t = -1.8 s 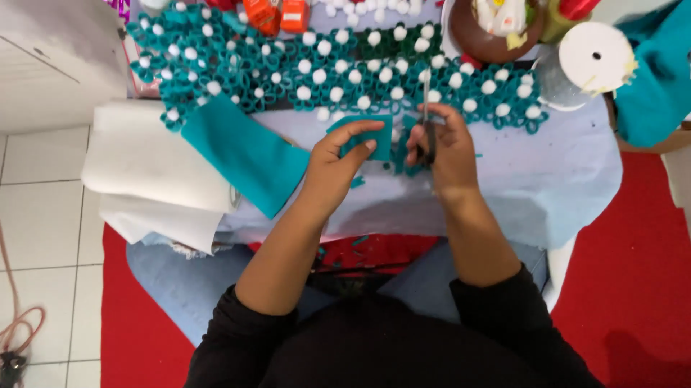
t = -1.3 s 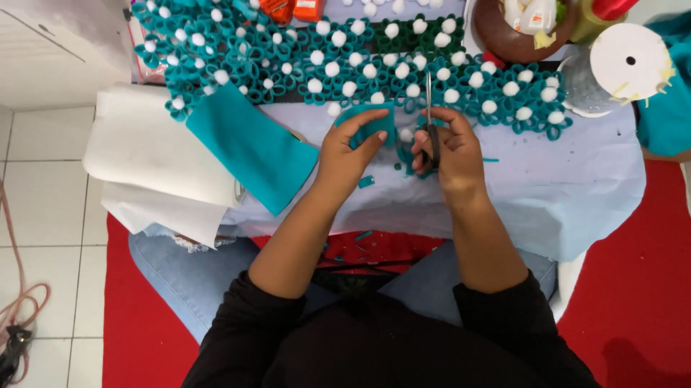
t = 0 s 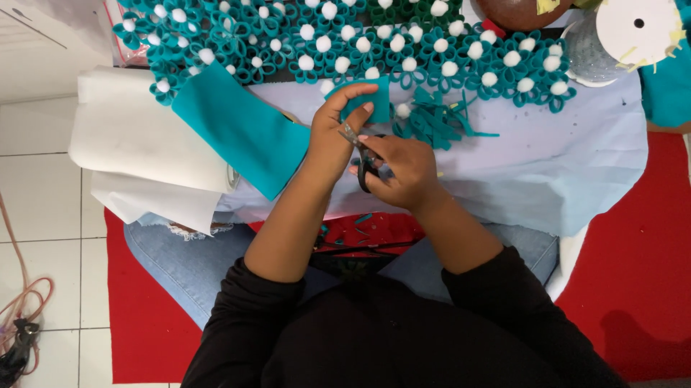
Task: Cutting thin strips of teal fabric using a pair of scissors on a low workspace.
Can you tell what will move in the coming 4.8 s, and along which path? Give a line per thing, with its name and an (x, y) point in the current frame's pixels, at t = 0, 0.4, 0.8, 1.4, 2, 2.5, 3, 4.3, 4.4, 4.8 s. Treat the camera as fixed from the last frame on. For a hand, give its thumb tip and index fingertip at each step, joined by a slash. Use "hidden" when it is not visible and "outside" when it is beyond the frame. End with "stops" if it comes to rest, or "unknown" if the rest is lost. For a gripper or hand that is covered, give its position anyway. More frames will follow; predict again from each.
black-handled scissors: (362, 151) (363, 146) (368, 139) (392, 125) (403, 118) (400, 140) stops
left hand: (369, 106)/(375, 89) (369, 107)/(374, 90) (369, 108)/(375, 91) (369, 109)/(376, 90) (372, 111)/(377, 89) (368, 108)/(354, 70) (378, 114)/(364, 75) (374, 110)/(357, 70) stops
right hand: (361, 161)/(361, 136) (365, 158)/(363, 129) (364, 150)/(368, 124) (373, 139)/(396, 111) (391, 125)/(401, 102) (390, 157)/(404, 130) (383, 160)/(397, 131) (386, 153)/(398, 136) stops

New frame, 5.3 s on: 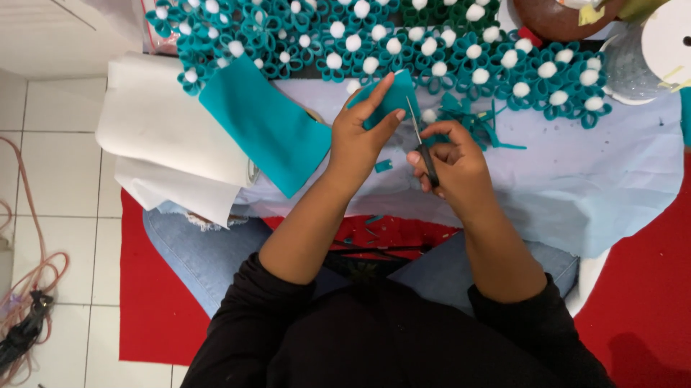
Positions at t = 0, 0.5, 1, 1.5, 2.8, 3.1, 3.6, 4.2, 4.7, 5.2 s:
right hand: (411, 155)/(425, 137) (410, 158)/(423, 133) (412, 157)/(425, 132) (412, 156)/(425, 132) (397, 156)/(413, 134) stops

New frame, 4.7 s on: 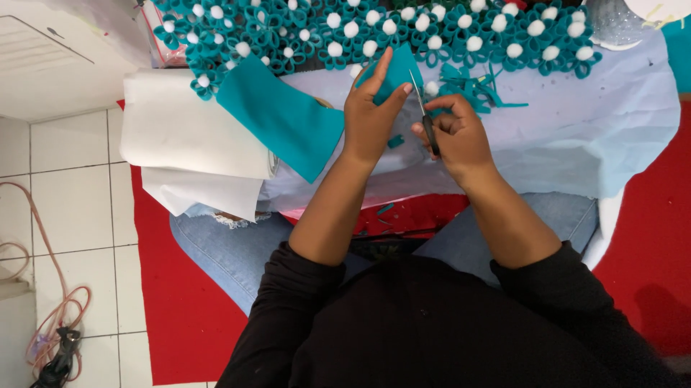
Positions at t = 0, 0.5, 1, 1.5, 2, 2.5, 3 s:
black-handled scissors: (424, 114) (425, 113) (424, 100) (421, 98) (423, 99) (422, 89) (425, 90)
right hand: (416, 129)/(428, 109) (415, 130)/(429, 108) (415, 113)/(433, 100) (413, 112)/(437, 101) (413, 113)/(438, 74) (411, 99)/(423, 56) (413, 100)/(423, 67)

